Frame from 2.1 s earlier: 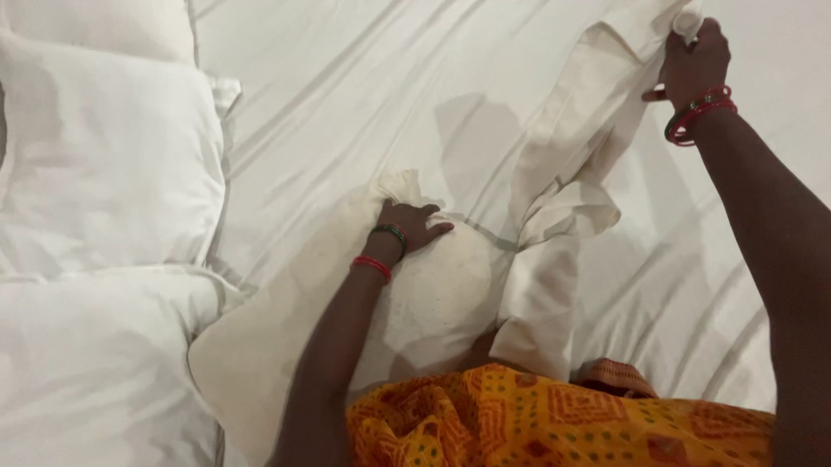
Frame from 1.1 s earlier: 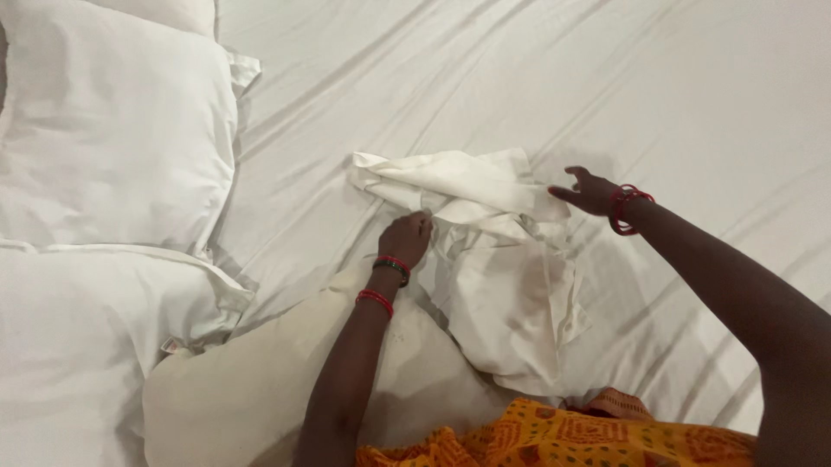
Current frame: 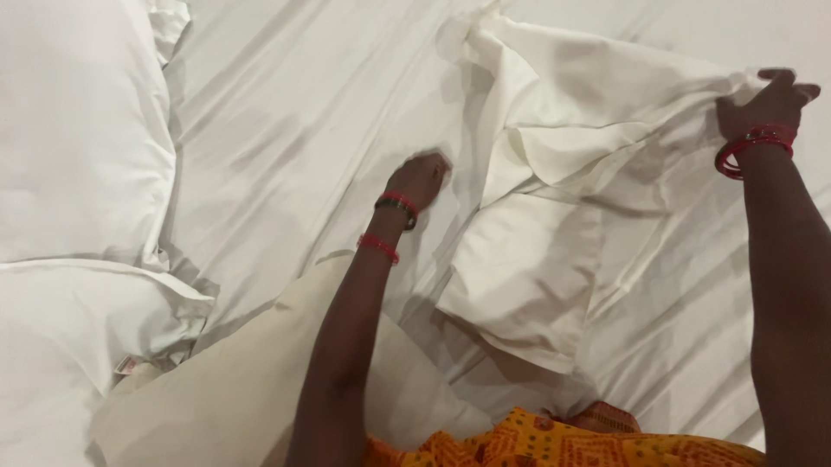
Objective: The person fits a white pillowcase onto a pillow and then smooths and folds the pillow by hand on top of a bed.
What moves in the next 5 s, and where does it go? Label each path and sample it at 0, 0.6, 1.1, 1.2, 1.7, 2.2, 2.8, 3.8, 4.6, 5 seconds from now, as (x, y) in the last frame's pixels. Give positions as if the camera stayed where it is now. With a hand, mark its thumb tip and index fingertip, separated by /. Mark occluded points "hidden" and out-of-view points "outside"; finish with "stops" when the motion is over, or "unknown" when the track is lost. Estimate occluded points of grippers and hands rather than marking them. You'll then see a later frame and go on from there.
white pillowcase: (565, 182) (573, 186) (583, 181) (584, 183) (563, 189) (542, 220) (525, 227) (522, 247) (530, 253) (549, 242)
left hand: (444, 166)/(446, 169) (574, 364)/(599, 340) (491, 248)/(486, 245) (508, 252)/(498, 244) (481, 239)/(462, 208) (430, 236)/(412, 203) (488, 309)/(503, 302) (519, 331)/(496, 336) (494, 259)/(489, 214) (514, 255)/(507, 212)
right hand: (734, 101)/(776, 72) (565, 140)/(567, 141) (661, 164)/(674, 143) (671, 227)/(689, 226) (602, 248)/(604, 243) (625, 279)/(639, 276) (652, 127)/(664, 104) (669, 119)/(688, 124) (577, 197)/(579, 158) (556, 317)/(533, 242)

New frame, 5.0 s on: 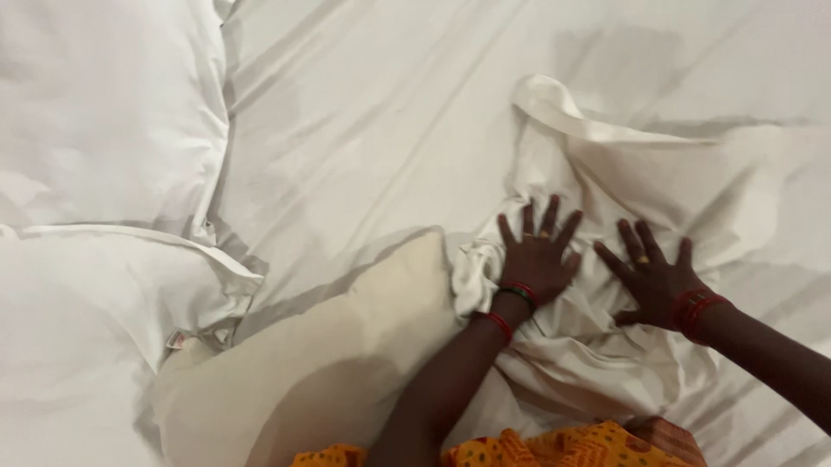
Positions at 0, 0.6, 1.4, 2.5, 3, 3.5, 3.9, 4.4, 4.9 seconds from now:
white pillowcase: (617, 246) (619, 251) (557, 233) (550, 216) (570, 178) (597, 189) (596, 183) (547, 223) (623, 224)
bare beige stained pillow: (331, 376) (331, 376) (331, 376) (331, 376) (331, 376) (323, 378) (326, 376) outside outside
left hand: (577, 256)/(576, 211) (590, 260)/(587, 221) (600, 384)/(608, 343) (562, 359)/(580, 328) outside/(524, 464) (504, 391)/(512, 349) (515, 351)/(513, 334) outside outside
right hand: (613, 324)/(597, 244) (635, 325)/(610, 254) (602, 261)/(583, 225) (604, 221)/(590, 207) (548, 319)/(568, 301) (553, 306)/(560, 282) (563, 322)/(567, 282) (539, 364)/(530, 356) (630, 337)/(617, 332)

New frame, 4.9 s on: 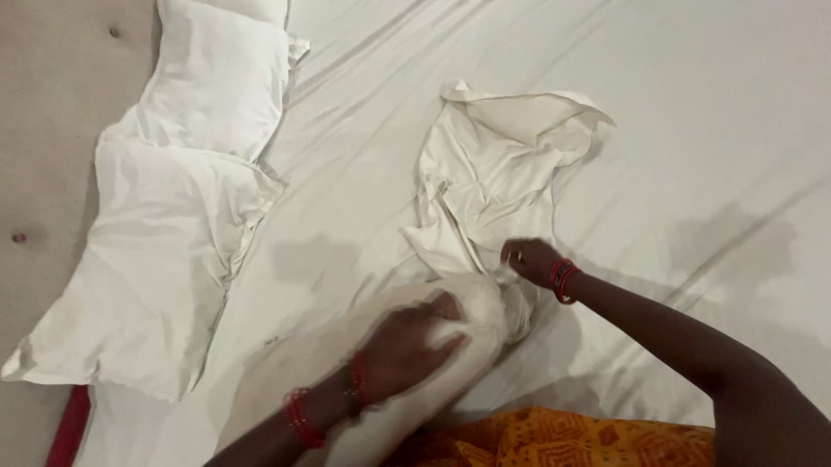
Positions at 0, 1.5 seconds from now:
white pillowcase: (496, 182) (530, 177)
bare beige stained pillow: (364, 370) (449, 414)
left hand: (464, 340)/(456, 327) (495, 337)/(458, 326)
right hand: (512, 263)/(508, 265) (536, 232)/(539, 229)

